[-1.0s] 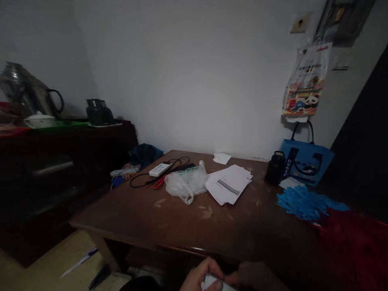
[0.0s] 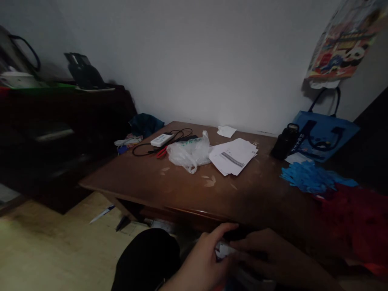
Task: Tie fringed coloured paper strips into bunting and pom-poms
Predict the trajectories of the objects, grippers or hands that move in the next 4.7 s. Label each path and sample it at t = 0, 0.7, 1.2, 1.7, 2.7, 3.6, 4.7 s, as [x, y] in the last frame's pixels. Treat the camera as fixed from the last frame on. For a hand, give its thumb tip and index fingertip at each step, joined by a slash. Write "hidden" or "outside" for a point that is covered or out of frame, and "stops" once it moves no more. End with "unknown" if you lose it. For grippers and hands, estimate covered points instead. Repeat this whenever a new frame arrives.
packet with colourful bunting picture: [233, 271] [235, 280] [233, 285] outside outside outside [234, 234]
left hand: [235, 257]/[238, 227] [240, 263]/[236, 216] [236, 241]/[230, 218] [259, 270]/[274, 276] [269, 275]/[275, 280] [251, 261]/[259, 254] [225, 177]/[224, 179]
right hand: [243, 262]/[227, 257] [245, 267]/[230, 266] [273, 278]/[253, 254] [272, 269]/[257, 260] [281, 276]/[262, 256] outside/[258, 269] [217, 199]/[223, 180]

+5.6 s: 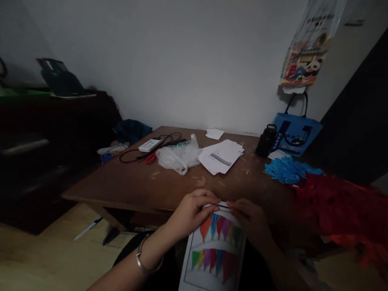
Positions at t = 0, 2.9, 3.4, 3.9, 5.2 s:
packet with colourful bunting picture: [213, 255] [144, 163] stops
stack of white printed sheets: [221, 156] hidden [224, 149] [225, 152] [219, 141]
dark red fringed paper bundle: [339, 209] [339, 209] [339, 209] [339, 209] [296, 191]

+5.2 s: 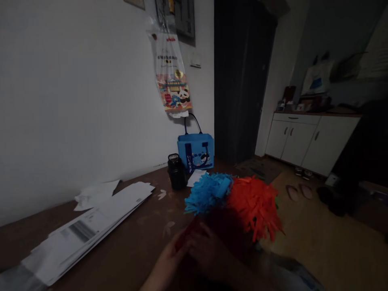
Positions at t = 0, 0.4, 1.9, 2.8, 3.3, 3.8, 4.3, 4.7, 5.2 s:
dark red fringed paper bundle: [215, 238] [172, 256] outside outside outside outside outside outside outside
left hand: [189, 239]/[191, 229] [153, 240]/[157, 233] unknown
right hand: [192, 261]/[190, 245] [213, 228]/[209, 215] outside outside outside outside outside outside outside

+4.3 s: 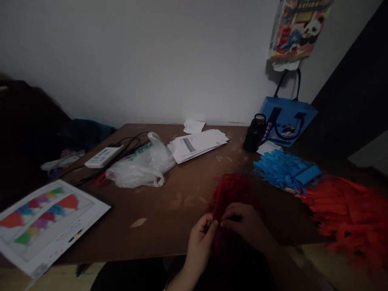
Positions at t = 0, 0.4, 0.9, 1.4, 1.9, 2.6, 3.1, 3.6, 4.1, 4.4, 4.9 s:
dark red fringed paper bundle: [232, 202] [232, 201] [231, 201] [231, 200] [231, 199] [232, 199] [230, 202] [229, 211] [229, 214] [229, 215] [228, 218]
left hand: [218, 219]/[220, 223] [218, 220]/[220, 223] [218, 219]/[219, 223] [219, 219]/[219, 224] [219, 220]/[220, 223] [222, 224]/[217, 215] [214, 221]/[220, 214] [214, 221]/[219, 208] [211, 220]/[222, 209] [212, 218]/[220, 207] [210, 217]/[215, 206]
right hand: [221, 225]/[220, 225] [224, 219]/[223, 222] [228, 217]/[222, 222] [220, 224]/[221, 218] [222, 222]/[221, 218] [229, 218]/[225, 222] [233, 211]/[229, 214] [234, 207]/[224, 207] [232, 211]/[225, 212] [228, 207]/[223, 217] [225, 212]/[224, 218]

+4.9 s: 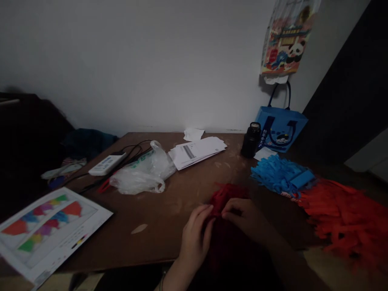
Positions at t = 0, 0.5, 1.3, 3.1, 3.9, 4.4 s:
dark red fringed paper bundle: [226, 220] [224, 220] [223, 221] [138, 237] [169, 236] [168, 235]
left hand: [210, 220]/[214, 209] [206, 224]/[215, 222] [206, 225]/[214, 225] [116, 235]/[117, 229] [183, 224]/[183, 223] [184, 227]/[187, 227]
right hand: [223, 214]/[223, 220] [225, 207]/[222, 213] [226, 196]/[220, 198] [237, 176]/[234, 172] [198, 223]/[192, 226] [200, 223]/[194, 227]

